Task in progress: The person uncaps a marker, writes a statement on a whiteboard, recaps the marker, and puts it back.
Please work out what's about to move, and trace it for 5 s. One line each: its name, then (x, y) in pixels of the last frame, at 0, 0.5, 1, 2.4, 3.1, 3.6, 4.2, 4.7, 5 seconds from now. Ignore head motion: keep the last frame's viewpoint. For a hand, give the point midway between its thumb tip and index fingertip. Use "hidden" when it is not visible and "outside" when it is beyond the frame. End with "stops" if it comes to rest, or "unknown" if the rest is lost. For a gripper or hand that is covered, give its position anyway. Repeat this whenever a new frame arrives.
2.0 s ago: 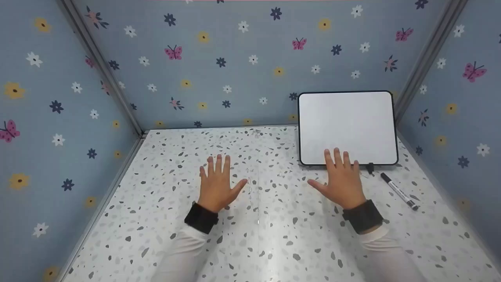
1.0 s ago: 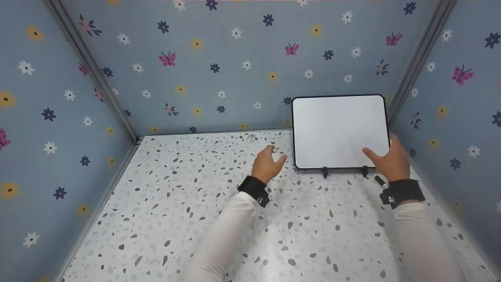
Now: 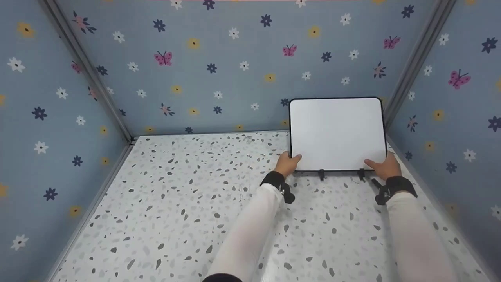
black-framed whiteboard: (337, 134) (336, 135) (329, 138) (292, 151) (281, 164) (279, 173) (279, 184) stops
left hand: (288, 150) (289, 153) (282, 158) (244, 173) (232, 187) (229, 199) (226, 211) stops
right hand: (372, 152) (369, 156) (364, 158) (327, 167) (315, 182) (316, 193) (318, 206) (325, 196) (351, 177)

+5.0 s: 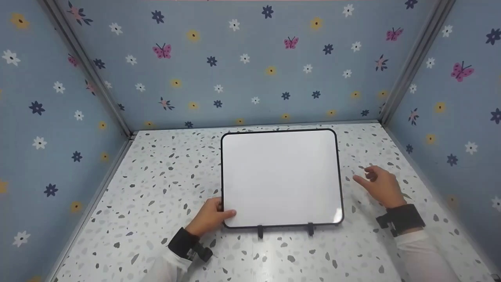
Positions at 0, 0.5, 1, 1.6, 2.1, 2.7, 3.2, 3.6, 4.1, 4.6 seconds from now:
white marker pen: (390, 189) (386, 185) (387, 184) (381, 170) (354, 164) (308, 192) (290, 209) (287, 214) (287, 218) (287, 220)
black marker cap: (378, 176) (378, 176) (379, 176) (372, 159) (341, 154) (291, 186) (277, 207) (278, 213) (278, 217) (278, 219)
left hand: (230, 206) (230, 206) (230, 206) (223, 201) (209, 178) (258, 193) (272, 205) (269, 215) (264, 220) (264, 221)
right hand: (353, 170) (381, 188) (383, 188) (374, 168) (343, 164) (301, 190) (286, 206) (285, 212) (285, 216) (285, 218)

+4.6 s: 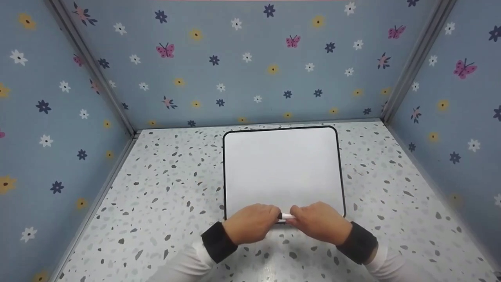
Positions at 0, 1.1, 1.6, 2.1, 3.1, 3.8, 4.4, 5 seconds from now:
white marker pen: (289, 216) (309, 202) (314, 198) (313, 203) (313, 207) (314, 204) (314, 189) (320, 183)
black marker cap: (279, 215) (250, 199) (217, 176) (199, 173) (196, 188) (194, 189) stops
left hand: (266, 218) (240, 200) (212, 178) (194, 173) (190, 187) (192, 183) (221, 177) (231, 189)
right hand: (287, 215) (307, 204) (313, 201) (311, 206) (309, 209) (310, 206) (310, 188) (308, 186)

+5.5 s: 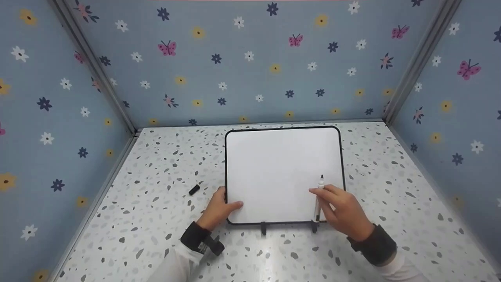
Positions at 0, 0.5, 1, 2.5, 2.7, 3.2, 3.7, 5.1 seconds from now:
white marker pen: (319, 200) (313, 197) (306, 196) (253, 171) (251, 170) (248, 167) (249, 166) (248, 183)
right hand: (309, 190) (306, 190) (284, 188) (239, 166) (237, 165) (235, 164) (236, 162) (236, 180)

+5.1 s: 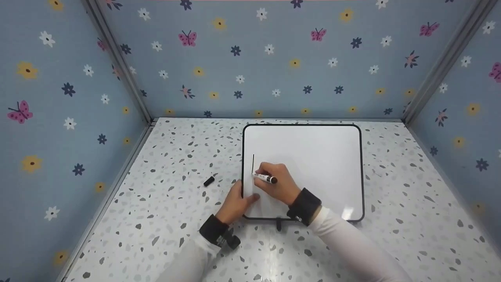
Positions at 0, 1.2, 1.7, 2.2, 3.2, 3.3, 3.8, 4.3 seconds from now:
white marker pen: (265, 177) (267, 170) (273, 169) (275, 169) (274, 166) (274, 168) (274, 176) (274, 181)
right hand: (253, 174) (255, 166) (261, 165) (262, 164) (262, 161) (262, 162) (262, 170) (261, 176)

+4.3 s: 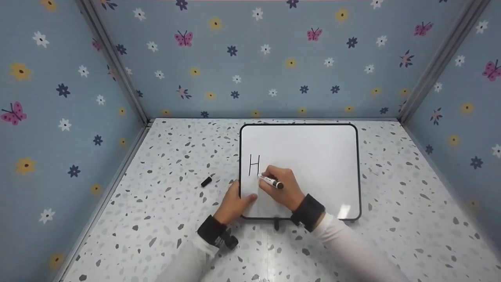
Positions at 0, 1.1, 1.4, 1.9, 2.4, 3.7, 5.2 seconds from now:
white marker pen: (271, 181) (274, 175) (276, 176) (281, 173) (277, 172) (282, 179) (284, 163)
right hand: (258, 176) (262, 171) (264, 171) (268, 168) (264, 166) (270, 175) (271, 157)

